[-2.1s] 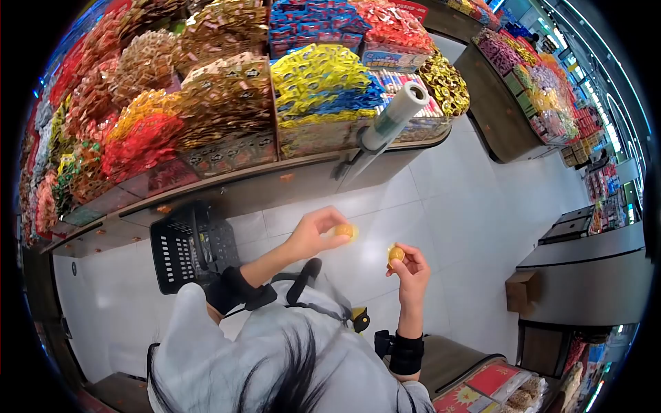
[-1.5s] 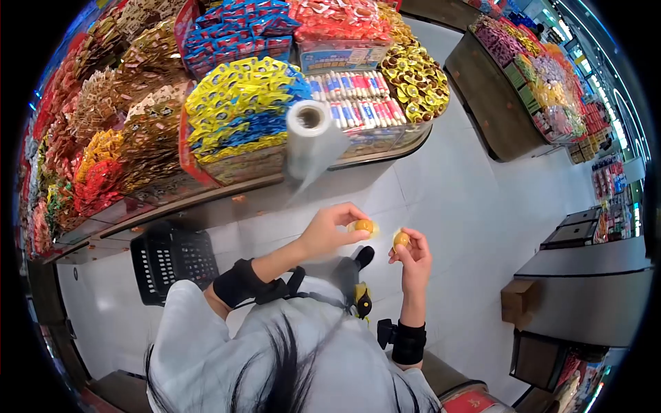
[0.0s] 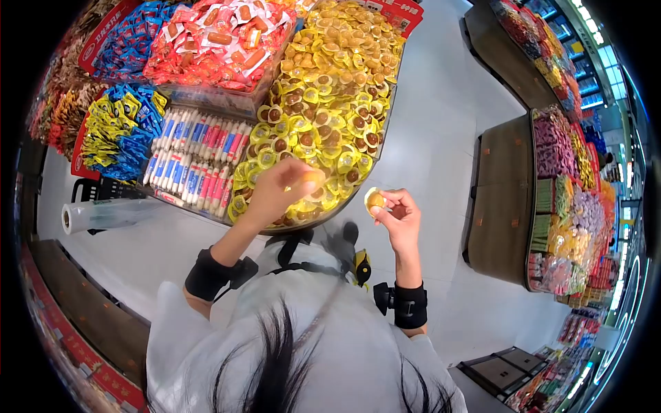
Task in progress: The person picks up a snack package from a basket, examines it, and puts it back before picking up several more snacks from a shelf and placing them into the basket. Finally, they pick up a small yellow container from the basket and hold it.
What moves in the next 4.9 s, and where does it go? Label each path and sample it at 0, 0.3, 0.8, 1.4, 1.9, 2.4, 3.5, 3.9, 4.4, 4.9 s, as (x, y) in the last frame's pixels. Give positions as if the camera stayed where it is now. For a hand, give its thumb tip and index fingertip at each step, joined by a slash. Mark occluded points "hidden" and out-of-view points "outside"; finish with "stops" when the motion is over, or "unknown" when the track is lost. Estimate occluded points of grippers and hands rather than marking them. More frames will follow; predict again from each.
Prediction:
small golden egg snack in yellow cup pack: (313, 180) (333, 148) (376, 100) (376, 89) (383, 88) (389, 89) (351, 9) hidden hidden hidden
small golden egg snack in yellow cup pack: (375, 200) (390, 146) (415, 81) (410, 65) (386, 64) (388, 61) hidden hidden hidden hidden
left hand: (311, 186)/(311, 173) (336, 151)/(330, 140) (381, 104)/(373, 97) (382, 92)/(371, 85) (390, 92)/(379, 84) (395, 93)/(385, 83) (358, 19)/(355, 11) (384, 20)/(377, 10) (377, 63)/(364, 47) (355, 190)/(337, 180)
right hand: (372, 208)/(381, 195) (390, 152)/(393, 141) (416, 85)/(414, 77) (411, 69)/(409, 61) (390, 69)/(387, 60) (390, 64)/(387, 57) (424, 78)/(421, 71) (418, 77)/(415, 70) (392, 84)/(387, 78) (383, 139)/(374, 132)

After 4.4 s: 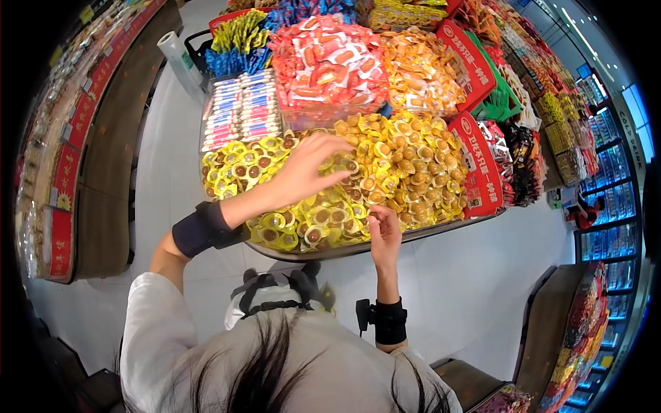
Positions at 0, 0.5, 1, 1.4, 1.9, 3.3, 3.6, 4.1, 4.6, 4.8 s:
left hand: (345, 173)/(349, 150) (207, 211)/(202, 189) (129, 252)/(121, 238) (103, 242)/(98, 232) (85, 176)/(82, 168) (100, 74)/(101, 71) (110, 55)/(111, 52) (133, 28)/(135, 26) (153, 15)/(156, 13) (160, 10)/(163, 7)
right hand: (371, 219)/(374, 209) (288, 229)/(289, 217) (186, 254)/(186, 243) (139, 228)/(137, 219) (113, 153)/(114, 148) (117, 64)/(118, 63) (124, 45)/(125, 44) (143, 27)/(145, 27) (157, 24)/(159, 24) (166, 19)/(168, 20)

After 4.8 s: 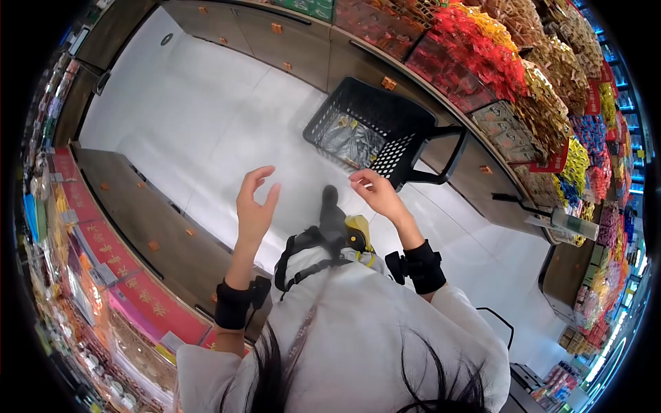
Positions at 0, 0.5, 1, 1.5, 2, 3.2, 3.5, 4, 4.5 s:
left hand: (277, 186)/(271, 170) (309, 117)/(306, 104) (316, 92)/(317, 82) (305, 81)/(307, 75) (305, 87)/(307, 82) (302, 113)/(303, 111) (301, 113)/(303, 110) (304, 111)/(305, 108) (307, 111)/(308, 107)
right hand: (355, 185)/(354, 180) (397, 147)/(397, 146) (388, 143)/(389, 142) (343, 126)/(343, 127) (343, 131)/(343, 133) (318, 147)/(318, 149) (321, 140)/(321, 140) (332, 133)/(329, 133) (373, 148)/(377, 148)

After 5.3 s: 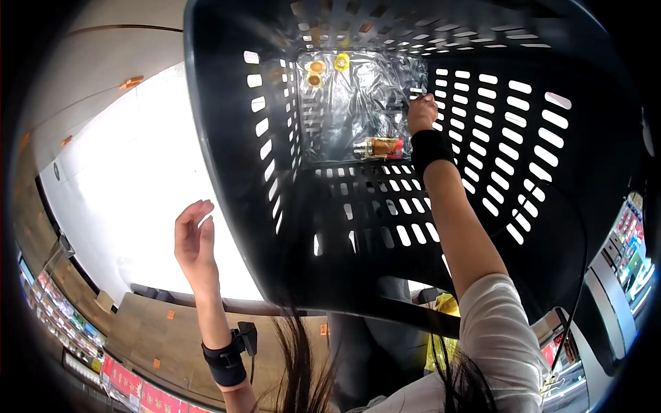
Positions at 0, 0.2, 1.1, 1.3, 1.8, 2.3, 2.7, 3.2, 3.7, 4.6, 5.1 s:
left hand: (207, 222)/(200, 205) (186, 258)/(179, 238) unknown

